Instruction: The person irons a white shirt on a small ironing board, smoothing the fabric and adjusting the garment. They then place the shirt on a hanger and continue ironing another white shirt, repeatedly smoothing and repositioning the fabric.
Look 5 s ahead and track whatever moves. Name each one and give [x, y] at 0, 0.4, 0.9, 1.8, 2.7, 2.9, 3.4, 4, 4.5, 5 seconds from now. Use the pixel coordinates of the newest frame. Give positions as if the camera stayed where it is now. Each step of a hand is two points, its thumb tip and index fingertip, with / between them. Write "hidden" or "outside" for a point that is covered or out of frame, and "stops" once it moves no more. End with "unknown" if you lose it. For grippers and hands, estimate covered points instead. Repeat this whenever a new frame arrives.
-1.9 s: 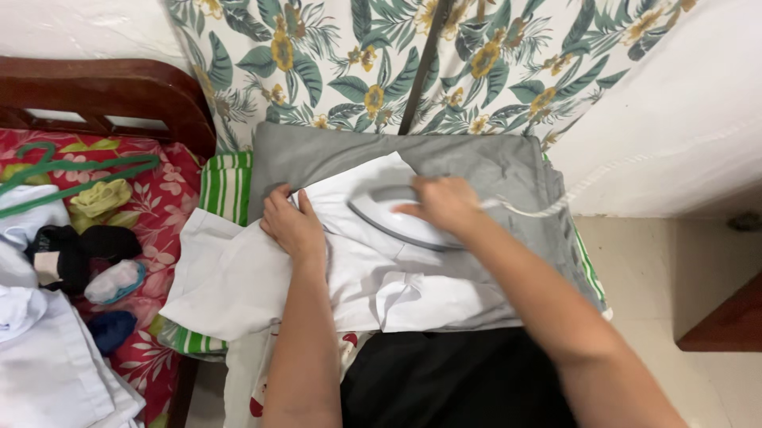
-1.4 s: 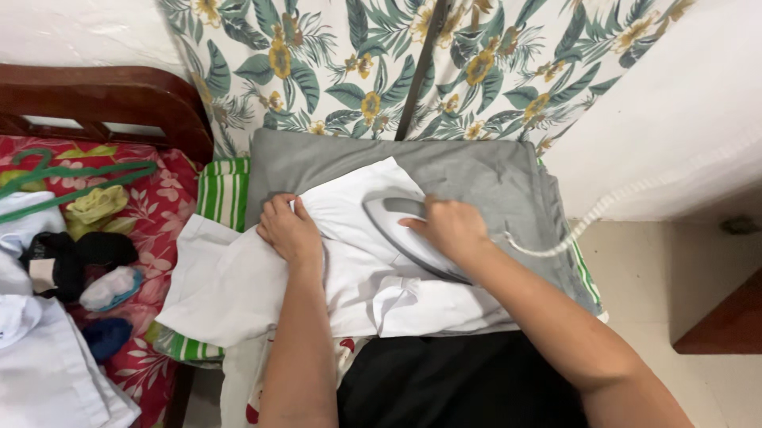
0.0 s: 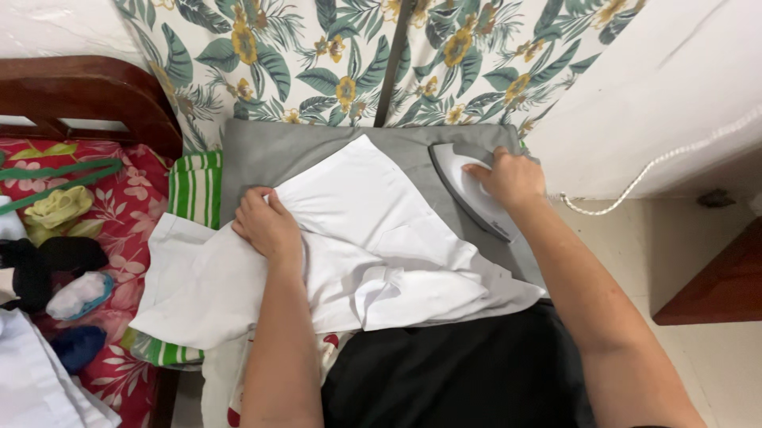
white and gray clothes iron: [476, 190] [486, 194] [486, 194] [486, 194] [486, 194] [486, 194] [486, 194] [486, 194] [479, 189] [445, 213]
white button-up shirt: [331, 252] [336, 257] [332, 288] [308, 269] [216, 144] [240, 213] [273, 225] [288, 220] [289, 227] [274, 227]
left hand: [273, 194]/[269, 193] [284, 204]/[264, 204] [266, 249]/[236, 235] outside [55, 300]/[47, 285] [199, 334]/[197, 319] [335, 251]/[312, 245] [374, 103]/[366, 100] [360, 203]/[333, 185] [368, 270]/[303, 220]
right hand: [461, 166]/[498, 158] [391, 306]/[390, 286] [389, 338]/[390, 292] [571, 156]/[550, 151] [421, 126]/[405, 116] [423, 210]/[407, 204] [468, 232]/[460, 227] [425, 266]/[418, 236] [482, 177]/[496, 153] [453, 205]/[461, 175]

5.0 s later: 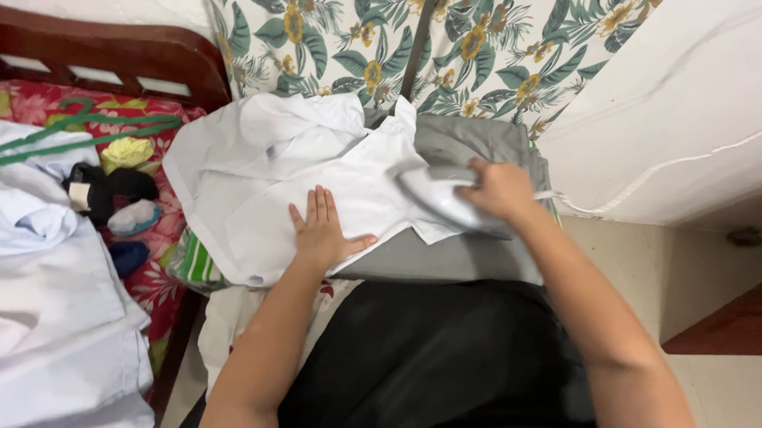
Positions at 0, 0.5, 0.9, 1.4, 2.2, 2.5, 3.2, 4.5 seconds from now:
white and gray clothes iron: [452, 200] [465, 223] [462, 221] [476, 228] [517, 210] stops
white button-up shirt: [298, 184] [298, 184] [298, 184] [298, 184] [303, 190] [319, 205] [299, 207] [246, 164]
left hand: [376, 242]/[325, 190] [377, 251]/[319, 196] [377, 254]/[318, 197] [374, 255]/[315, 198] [362, 245]/[357, 236] [362, 273]/[347, 270] [331, 207]/[322, 210] [35, 84]/[32, 48]
right hand: [461, 194]/[472, 169] [462, 218]/[469, 200] [467, 219]/[474, 202] [481, 218]/[490, 200] [442, 216]/[438, 197] [462, 261]/[454, 261] [354, 167]/[362, 163] [471, 65]/[465, 55]

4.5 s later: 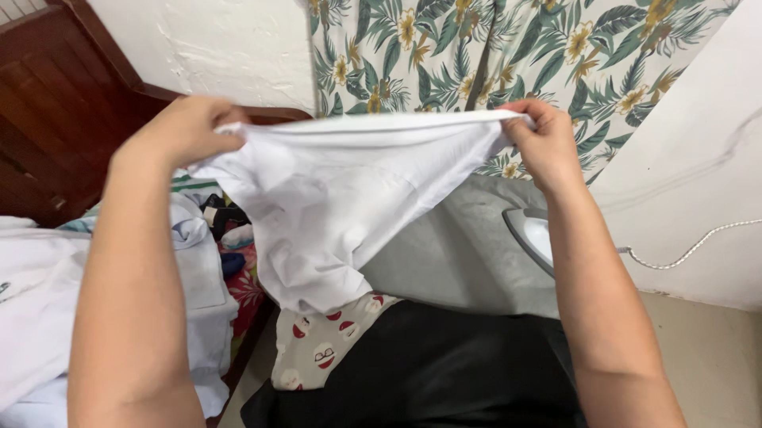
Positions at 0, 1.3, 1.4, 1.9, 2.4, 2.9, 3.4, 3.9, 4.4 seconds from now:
white and gray clothes iron: [539, 239] [550, 234] [534, 226] [536, 243] [485, 243] [455, 247] [438, 234] [446, 239] [463, 262]
white button-up shirt: [339, 190] [412, 231] [411, 234] [403, 234] stops
left hand: [237, 142]/[236, 124] [412, 208]/[397, 189] [408, 219]/[387, 204] [376, 217]/[372, 205] [423, 266]/[393, 219] [418, 269]/[380, 219] [418, 272]/[378, 219] [417, 273]/[377, 219] [411, 272]/[380, 220]
right hand: [501, 121]/[497, 115] [537, 222]/[557, 212] [521, 218]/[539, 209] [533, 230]/[552, 224] [486, 236]/[503, 222] [449, 241]/[462, 228] [431, 229]/[446, 217] [441, 231]/[455, 219] [458, 257]/[473, 244]

